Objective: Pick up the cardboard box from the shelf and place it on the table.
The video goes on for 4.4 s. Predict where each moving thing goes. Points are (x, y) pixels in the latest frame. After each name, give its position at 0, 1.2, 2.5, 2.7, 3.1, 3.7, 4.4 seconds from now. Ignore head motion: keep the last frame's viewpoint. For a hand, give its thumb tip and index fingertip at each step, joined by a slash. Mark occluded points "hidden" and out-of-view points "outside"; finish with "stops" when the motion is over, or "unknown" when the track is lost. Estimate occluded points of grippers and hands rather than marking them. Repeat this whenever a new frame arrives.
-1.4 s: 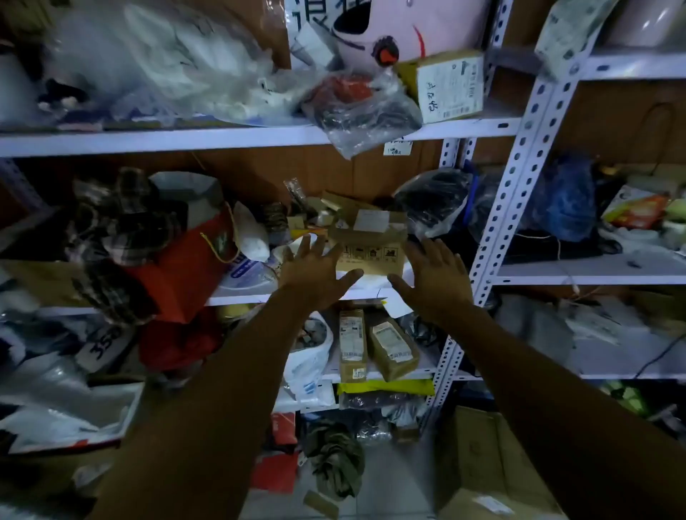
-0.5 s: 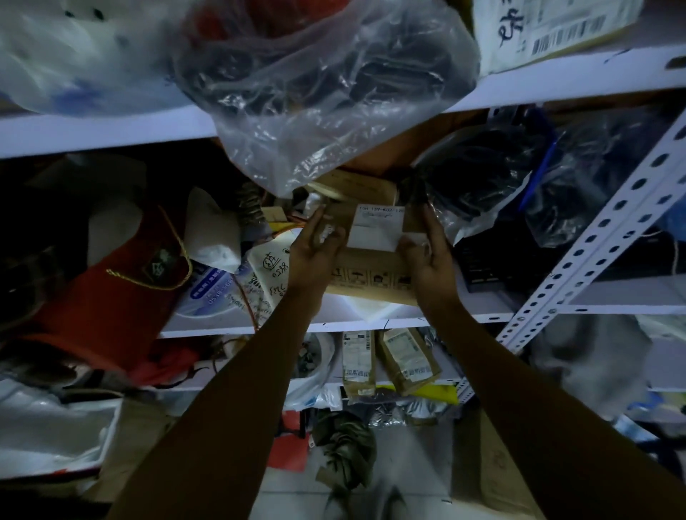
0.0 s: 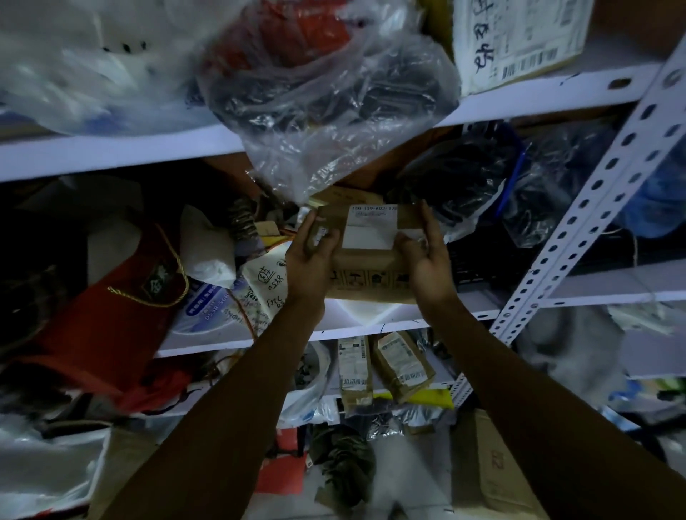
wide taped cardboard box with white label: (370, 251) outside hidden hidden hidden hidden hidden
left hand: (335, 238)/(317, 215) outside unknown

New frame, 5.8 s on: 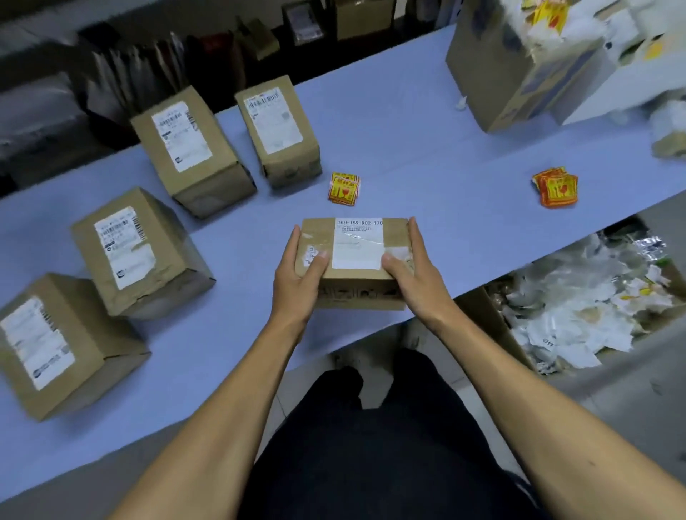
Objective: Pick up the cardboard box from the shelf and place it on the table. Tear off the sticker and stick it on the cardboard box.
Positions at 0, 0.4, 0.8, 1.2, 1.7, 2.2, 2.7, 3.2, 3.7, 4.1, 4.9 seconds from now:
wide taped cardboard box with white label: (356, 259) (324, 234) (315, 236) (315, 237) (299, 232) stops
left hand: (324, 251)/(297, 224) (297, 236)/(260, 223) (296, 243)/(257, 232) (310, 244)/(262, 210) (308, 261)/(276, 200) (321, 198)/(294, 173) (320, 195)/(298, 185) (320, 196)/(297, 184) (320, 194)/(299, 185) (321, 196)/(299, 185) (334, 185)/(328, 167)
right hand: (385, 252)/(412, 215) (350, 217)/(356, 178) (340, 230)/(346, 180) (340, 242)/(329, 185) (340, 241)/(300, 189) (356, 193)/(352, 175) (346, 201)/(350, 182) (352, 198)/(353, 195) (349, 189)/(351, 192) (346, 196)/(349, 194) (345, 175)/(343, 175)

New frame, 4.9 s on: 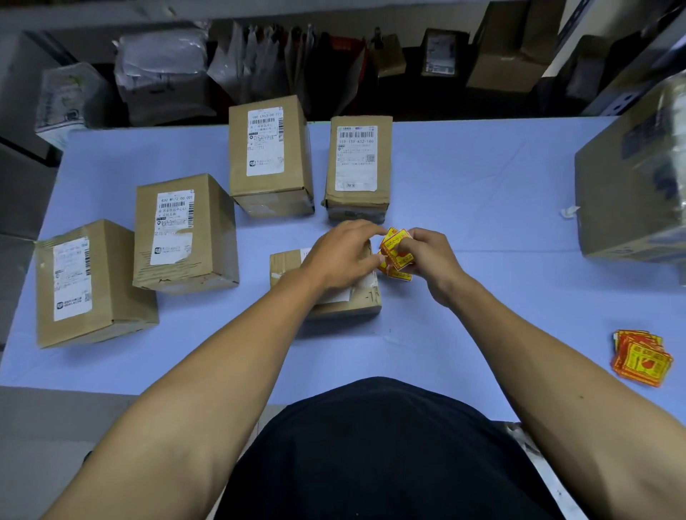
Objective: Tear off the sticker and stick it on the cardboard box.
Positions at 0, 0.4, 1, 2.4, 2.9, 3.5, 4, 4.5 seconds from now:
yellow and red fragile sticker: (396, 247) (392, 228) (356, 225) (303, 261) (316, 247) (316, 228) (306, 217) (311, 225)
left hand: (381, 256)/(384, 233) (376, 231)/(376, 236) (352, 210)/(353, 216) (337, 228)/(335, 225) (341, 220)/(321, 208) (339, 201)/(323, 183) (332, 186)/(313, 182) (335, 188)/(307, 188)
right hand: (398, 249)/(395, 250) (391, 228)/(397, 227) (371, 217)/(369, 204) (338, 225)/(333, 240) (350, 216)/(343, 230) (348, 220)/(343, 227) (339, 228)/(336, 233) (341, 221)/(333, 233)

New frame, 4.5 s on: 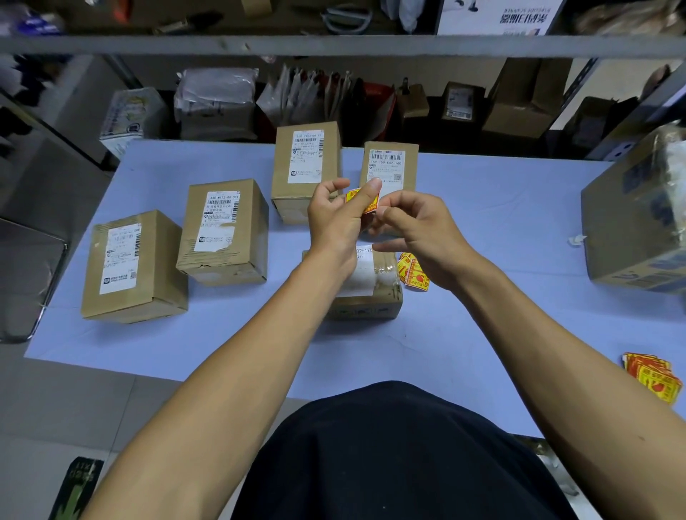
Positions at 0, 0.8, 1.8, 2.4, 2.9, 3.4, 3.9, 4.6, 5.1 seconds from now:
yellow and red fragile sticker: (362, 201) (381, 221) (388, 248) (387, 259) (393, 242) (387, 264) (386, 255) (389, 284) (388, 288)
translucent white sticker backing: hidden (399, 219) (430, 283) (432, 288) stops
left hand: (377, 184)/(351, 184) (384, 212)/(387, 221) (369, 241)/(374, 245) (371, 253)/(375, 251) (354, 237)/(358, 247) (380, 255)/(383, 255) (374, 255)/(373, 254) (373, 279)/(376, 284) (373, 282)/(373, 288)
right hand: (380, 211)/(373, 219) (406, 224)/(399, 229) (434, 281)/(443, 286) (400, 262)/(392, 249) (399, 249)/(400, 250) (398, 264)/(398, 259) (401, 253)/(401, 256) (399, 288)/(411, 276) (398, 290)/(411, 281)

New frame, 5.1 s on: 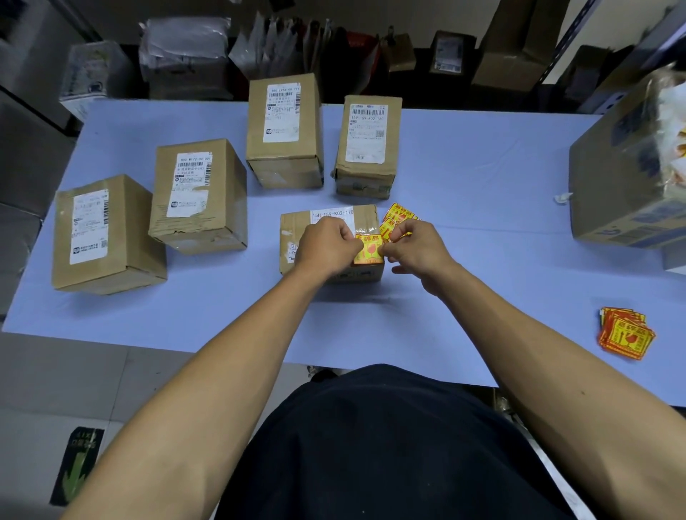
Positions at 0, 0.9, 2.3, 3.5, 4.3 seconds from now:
wide taped cardboard box with white label: (331, 244) (331, 244) (336, 238) (482, 155) (483, 156)
yellow and red fragile sticker: (369, 249) (366, 248) (371, 248) (514, 167) (518, 162)
left hand: (353, 243)/(353, 249) (348, 258)/(341, 224) (310, 226)/(301, 217) (465, 131)/(459, 127) (457, 129)/(442, 103)
right hand: (380, 251)/(392, 241) (363, 231)/(369, 238) (368, 213)/(360, 216) (528, 132)/(511, 147) (527, 128)/(552, 118)

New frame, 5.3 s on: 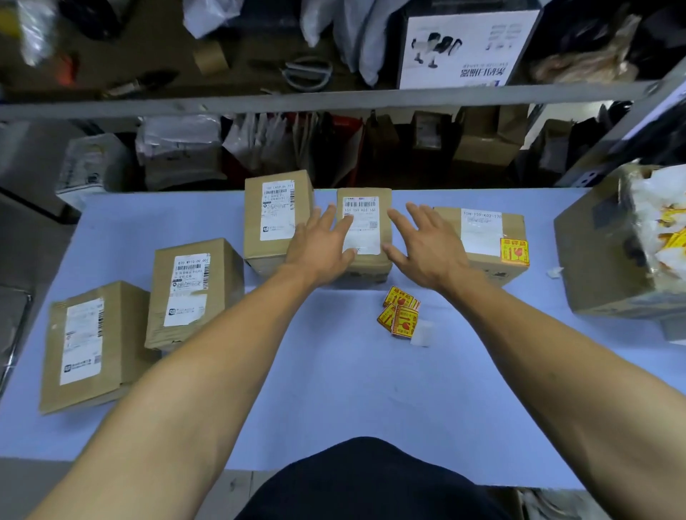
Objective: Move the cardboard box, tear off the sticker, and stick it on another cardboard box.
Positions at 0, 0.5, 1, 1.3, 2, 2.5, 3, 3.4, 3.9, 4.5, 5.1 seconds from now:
narrow cardboard box with barcode label: (363, 233) (364, 228) (362, 231) (364, 255) (342, 345) stops
yellow and red fragile sticker: (404, 323) (404, 323) (404, 323) (404, 323) (404, 323) (404, 323) (404, 323) (403, 322) (407, 324) (362, 328) (338, 336)
left hand: (353, 245)/(347, 210) (353, 206)/(328, 192) (353, 212)/(341, 205) (353, 239)/(342, 228) (329, 338)/(320, 319) (329, 342)/(302, 311) (353, 353)/(337, 318) (352, 351)/(336, 316) (354, 351)/(338, 316) (357, 319)/(361, 323) (340, 325)/(342, 324)
right hand: (384, 243)/(393, 207) (378, 207)/(399, 195) (378, 213)/(379, 206) (380, 242)/(381, 227) (357, 338)/(359, 317) (379, 336)/(385, 321) (421, 343)/(427, 326) (397, 339)/(402, 316) (416, 337)/(411, 337) (370, 333)/(364, 323) (350, 351)/(349, 352)

